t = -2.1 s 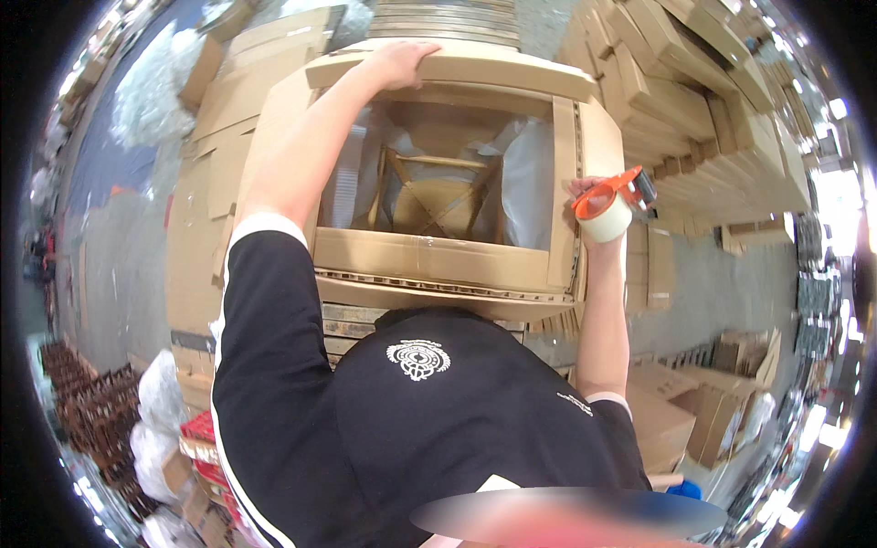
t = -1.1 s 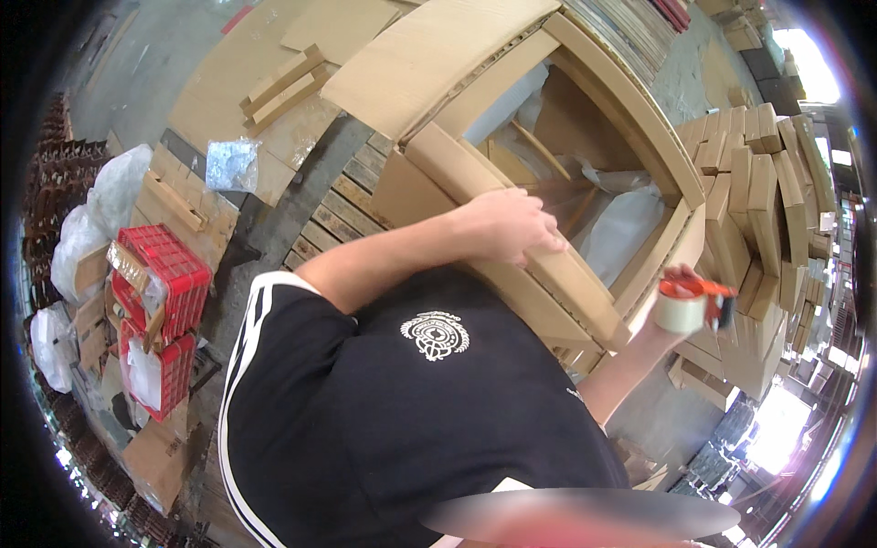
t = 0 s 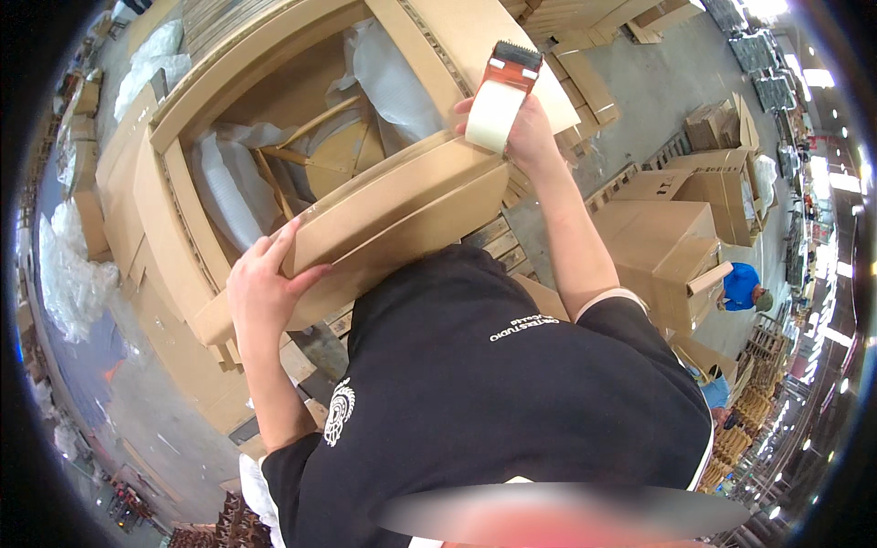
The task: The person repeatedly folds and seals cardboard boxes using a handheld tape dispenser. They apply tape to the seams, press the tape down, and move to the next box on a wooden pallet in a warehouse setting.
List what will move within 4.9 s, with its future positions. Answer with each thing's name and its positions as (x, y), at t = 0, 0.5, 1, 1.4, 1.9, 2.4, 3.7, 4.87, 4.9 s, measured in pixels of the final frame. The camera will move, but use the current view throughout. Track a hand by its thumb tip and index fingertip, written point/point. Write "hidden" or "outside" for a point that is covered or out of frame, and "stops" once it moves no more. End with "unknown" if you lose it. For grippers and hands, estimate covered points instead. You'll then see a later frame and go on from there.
orange tape dispenser: (502, 99) (480, 153) (542, 82) (678, 80) (695, 81) (631, 105) (521, 154) (512, 150) (492, 150)
long cardboard strip: (359, 212) (370, 230) (365, 208) (429, 168) (402, 198) (388, 188) (340, 238) (365, 261) (367, 261)
left hand: (328, 268)/(298, 215) (340, 284)/(318, 234) (342, 256)/(311, 211) (457, 193)/(416, 138) (433, 215)/(393, 161) (202, 281)/(200, 262) (325, 217)/(291, 208) (448, 225)/(425, 175) (448, 225)/(425, 174)
right hand: (486, 91)/(476, 89) (479, 126)/(468, 125) (508, 69)/(497, 56) (654, 53)/(649, 45) (666, 49)/(666, 32) (608, 80)/(596, 69) (484, 142)/(481, 140) (512, 103)/(491, 84) (500, 98)/(483, 84)

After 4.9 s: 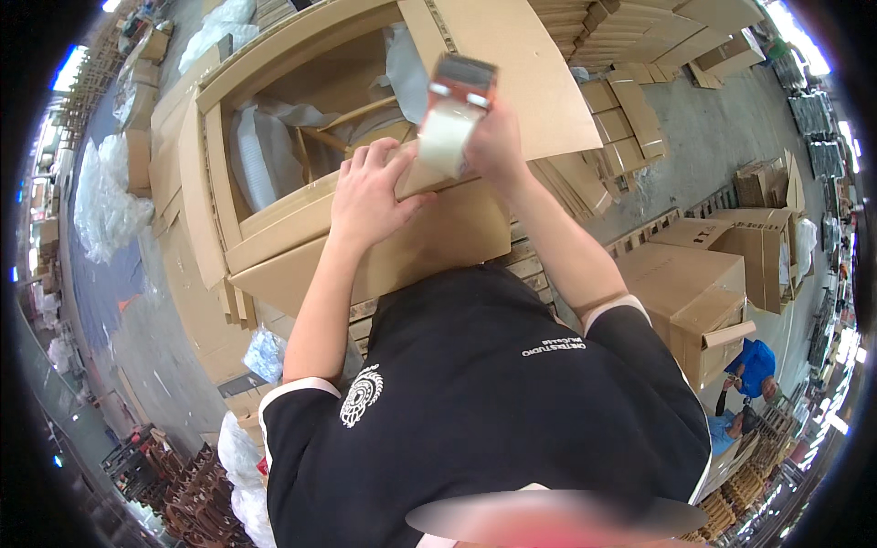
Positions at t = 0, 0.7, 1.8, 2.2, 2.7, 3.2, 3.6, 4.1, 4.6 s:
orange tape dispenser: (454, 115) (500, 122) (501, 135) (505, 125) (485, 33) outside outside outside (354, 28)
long cardboard strip: (290, 36) (290, 36) (306, 27) (298, 17) (305, 4) (304, 4) (314, 16) (291, 4) (270, 26)
left hand: (429, 198)/(413, 146) (393, 153)/(379, 127) (307, 49)/(289, 23) (305, 28)/(285, 11) (288, 12)/(291, 9) (286, 15)/(287, 10) (283, 26)/(289, 17) (289, 6)/(291, 9) (277, 21)/(268, 12)
right hand: (459, 65)/(452, 56) (473, 86)/(443, 82) (499, 118)/(497, 110) (515, 100)/(502, 100) (477, 13)/(471, 11) outside outside outside (357, 9)/(342, 16)

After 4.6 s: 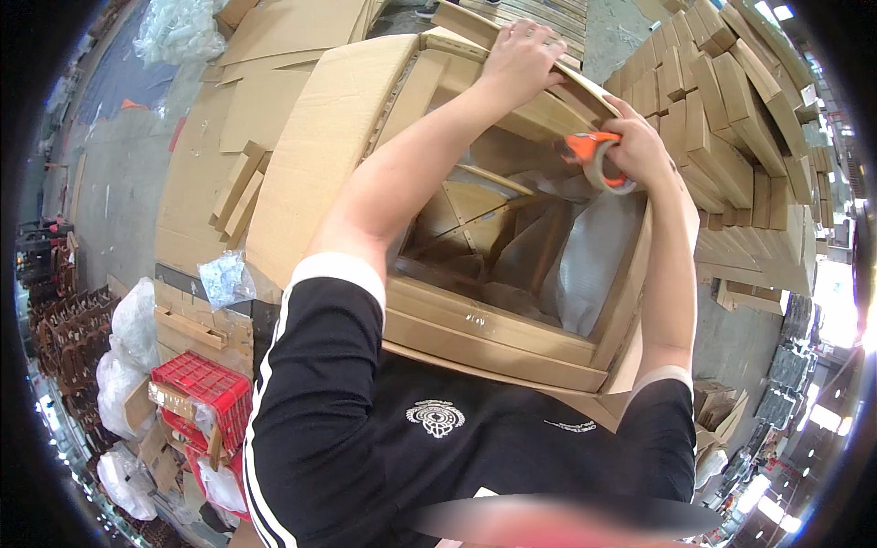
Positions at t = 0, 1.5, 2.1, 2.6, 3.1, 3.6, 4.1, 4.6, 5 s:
orange tape dispenser: (600, 158) (677, 163) (681, 170) (695, 182) (694, 176) (689, 168) (655, 172) (621, 143) (625, 174)
long cardboard strip: (545, 64) (626, 76) (636, 87) (644, 97) (646, 91) (641, 84) (621, 101) (586, 82) (590, 88)
left hand: (557, 70)/(559, 50) (465, 67)/(456, 49) (457, 60)/(455, 58) (453, 66)/(465, 53) (451, 72)/(472, 59) (449, 72)/(467, 64) (410, 52)/(407, 46) (418, 49)/(413, 46) (484, 42)/(467, 51)
right hand: (619, 147)/(602, 134) (705, 145)/(694, 125) (708, 150)/(689, 126) (726, 164)/(708, 141) (719, 157)/(710, 142) (713, 145)/(712, 138) (680, 166)/(679, 157) (638, 124)/(636, 121) (655, 132)/(641, 113)

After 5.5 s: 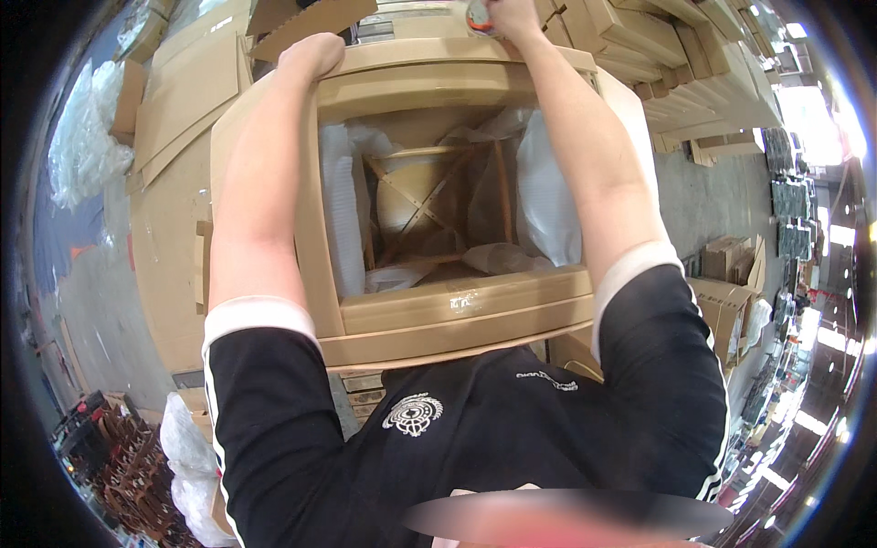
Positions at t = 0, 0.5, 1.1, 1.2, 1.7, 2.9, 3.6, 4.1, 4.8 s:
orange tape dispenser: (480, 14) (542, 17) (626, 170) (644, 251) (580, 417) (604, 426) (661, 341) (721, 273) (441, 250)
flat cardboard sheet: (312, 23) (312, 23) (312, 23) (312, 23) (312, 23) (466, 54) (478, 209) (487, 198) (403, 268)
left hand: (332, 47)/(327, 48) (324, 49)/(318, 54) (333, 33)/(322, 37) (330, 35)/(319, 32) (325, 24)/(311, 15) (419, 165)/(431, 118) (357, 348)/(409, 314) (315, 352)/(381, 291) (377, 405)/(378, 406)
right hand: outside outside (623, 179)/(633, 151) (642, 264)/(657, 238) (581, 420)/(584, 417) (603, 428)/(611, 423) (661, 347)/(671, 343) (718, 282)/(730, 272) (452, 260)/(451, 211)

